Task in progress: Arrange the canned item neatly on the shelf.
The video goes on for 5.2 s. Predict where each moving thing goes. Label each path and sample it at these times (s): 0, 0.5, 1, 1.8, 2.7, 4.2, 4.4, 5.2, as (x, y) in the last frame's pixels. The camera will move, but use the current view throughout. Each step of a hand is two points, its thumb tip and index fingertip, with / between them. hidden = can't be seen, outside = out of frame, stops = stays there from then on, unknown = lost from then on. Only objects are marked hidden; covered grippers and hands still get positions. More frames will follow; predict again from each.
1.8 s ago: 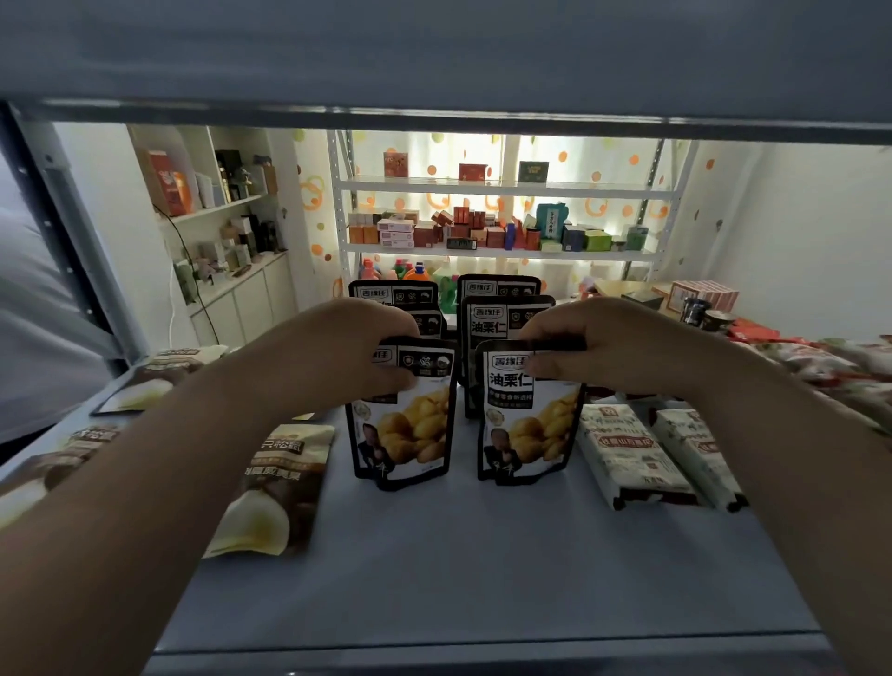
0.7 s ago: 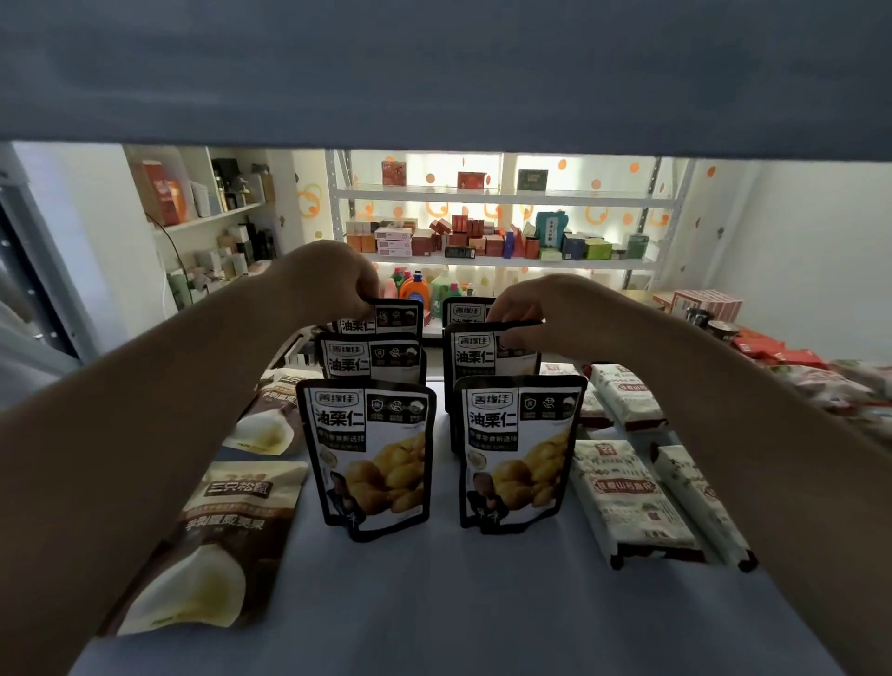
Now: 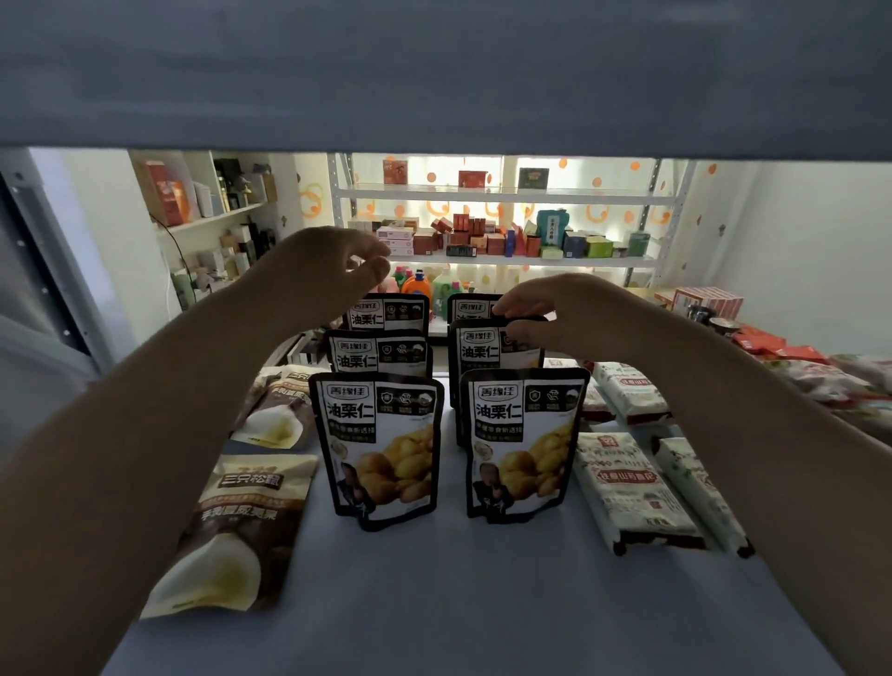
brown and cream snack bag: (279, 408) (279, 408) (279, 408) (279, 408) (279, 408) (307, 411) (308, 411) (296, 414)
left hand: (385, 261)/(387, 248) (374, 343)/(381, 334) (381, 334)/(386, 324) (422, 381)/(414, 303) outside/(252, 649) (300, 414)/(332, 395) (302, 416)/(334, 399) (308, 402)/(330, 384)
right hand: (509, 328)/(493, 313) (519, 337)/(495, 324) (521, 336)/(501, 322) (519, 382)/(499, 331) outside/(348, 639) (171, 553)/(210, 503) (169, 561)/(213, 507) (154, 562)/(205, 505)

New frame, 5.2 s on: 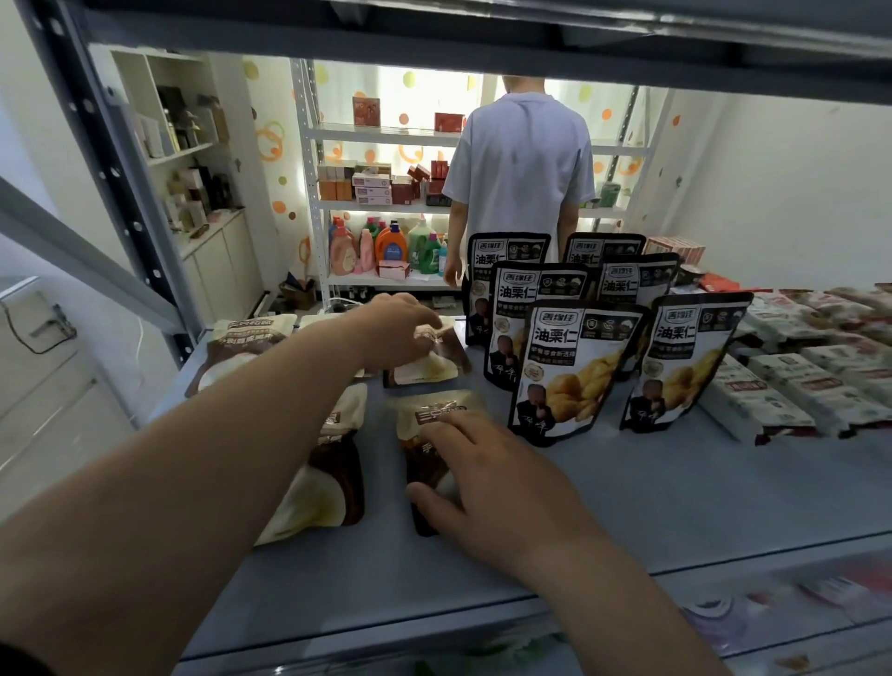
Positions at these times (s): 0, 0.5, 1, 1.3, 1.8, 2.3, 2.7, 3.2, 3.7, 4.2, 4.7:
brown and cream snack bag: (440, 454) (460, 432) (460, 432) (460, 432) (432, 451) (438, 458) (439, 453) (453, 451) (460, 456) (453, 469) (364, 511)
brown and cream snack bag: (318, 471) (294, 464) (305, 464) (311, 460) (319, 472) (324, 454) (329, 455) (339, 479) (339, 479) (339, 479) (304, 476)
brown and cream snack bag: (206, 481) (206, 481) (206, 481) (206, 481) (206, 481) (206, 481) (206, 481) (206, 481) (206, 481) (206, 481) (195, 464)
brown and cream snack bag: (321, 323) (335, 348) (339, 348) (340, 348) (330, 345) stops
left hand: (431, 343)/(441, 326) (343, 346)/(356, 317) (361, 367)/(365, 330) (360, 367)/(366, 330) (337, 412)/(359, 365) (370, 504)/(378, 446) (370, 463)/(380, 413) (407, 360)/(442, 354) (415, 355)/(442, 350) (405, 374)/(429, 351) (226, 481)/(258, 448)
right hand: (407, 481)/(416, 433) (284, 488)/(291, 414) (297, 491)/(303, 429) (304, 486)/(308, 422) (385, 458)/(375, 406) (429, 490)/(419, 431) (429, 480)/(424, 428) (430, 483)/(432, 421) (430, 485)/(430, 421) (429, 477)/(428, 426) (305, 482)/(297, 427)

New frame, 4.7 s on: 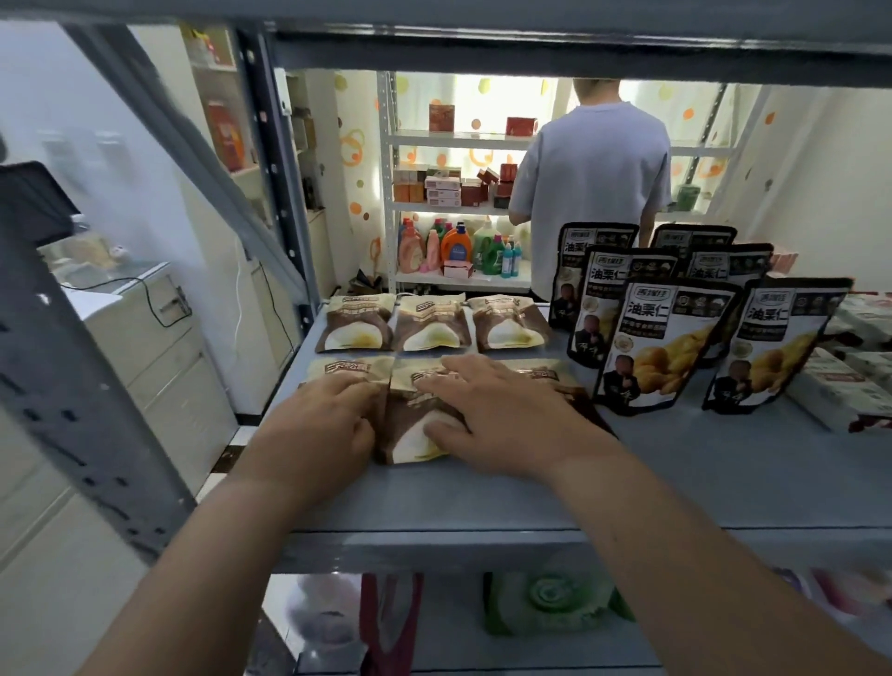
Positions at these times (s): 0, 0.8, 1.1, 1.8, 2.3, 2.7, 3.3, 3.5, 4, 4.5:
brown and cream snack bag: (557, 387) (557, 387) (557, 387) (557, 387) (557, 387) (557, 387) (557, 387) (502, 391) (520, 387) (546, 389)
brown and cream snack bag: (424, 414) (441, 414) (440, 416) (440, 416) (440, 416) (440, 416) (448, 413) (444, 404) stops
brown and cream snack bag: (339, 397) (331, 408) (346, 420) (346, 420) (336, 416) (328, 413) (312, 410) stops
left hand: (364, 412)/(384, 391) (350, 384)/(358, 364) (381, 315)/(375, 310) (369, 327)/(371, 330) (358, 388)/(360, 368) (349, 400)/(351, 360) (429, 420)/(430, 378) (470, 439)/(467, 388) (472, 453)/(472, 388) (483, 451)/(479, 392)
right hand: (430, 415)/(419, 375) (423, 395)/(411, 367) (429, 339)/(409, 316) (420, 344)/(402, 339) (397, 335)/(374, 320) (378, 346)/(351, 336) (456, 355)/(435, 340) (505, 400)/(494, 373) (514, 413)/(507, 378) (515, 419)/(509, 385)

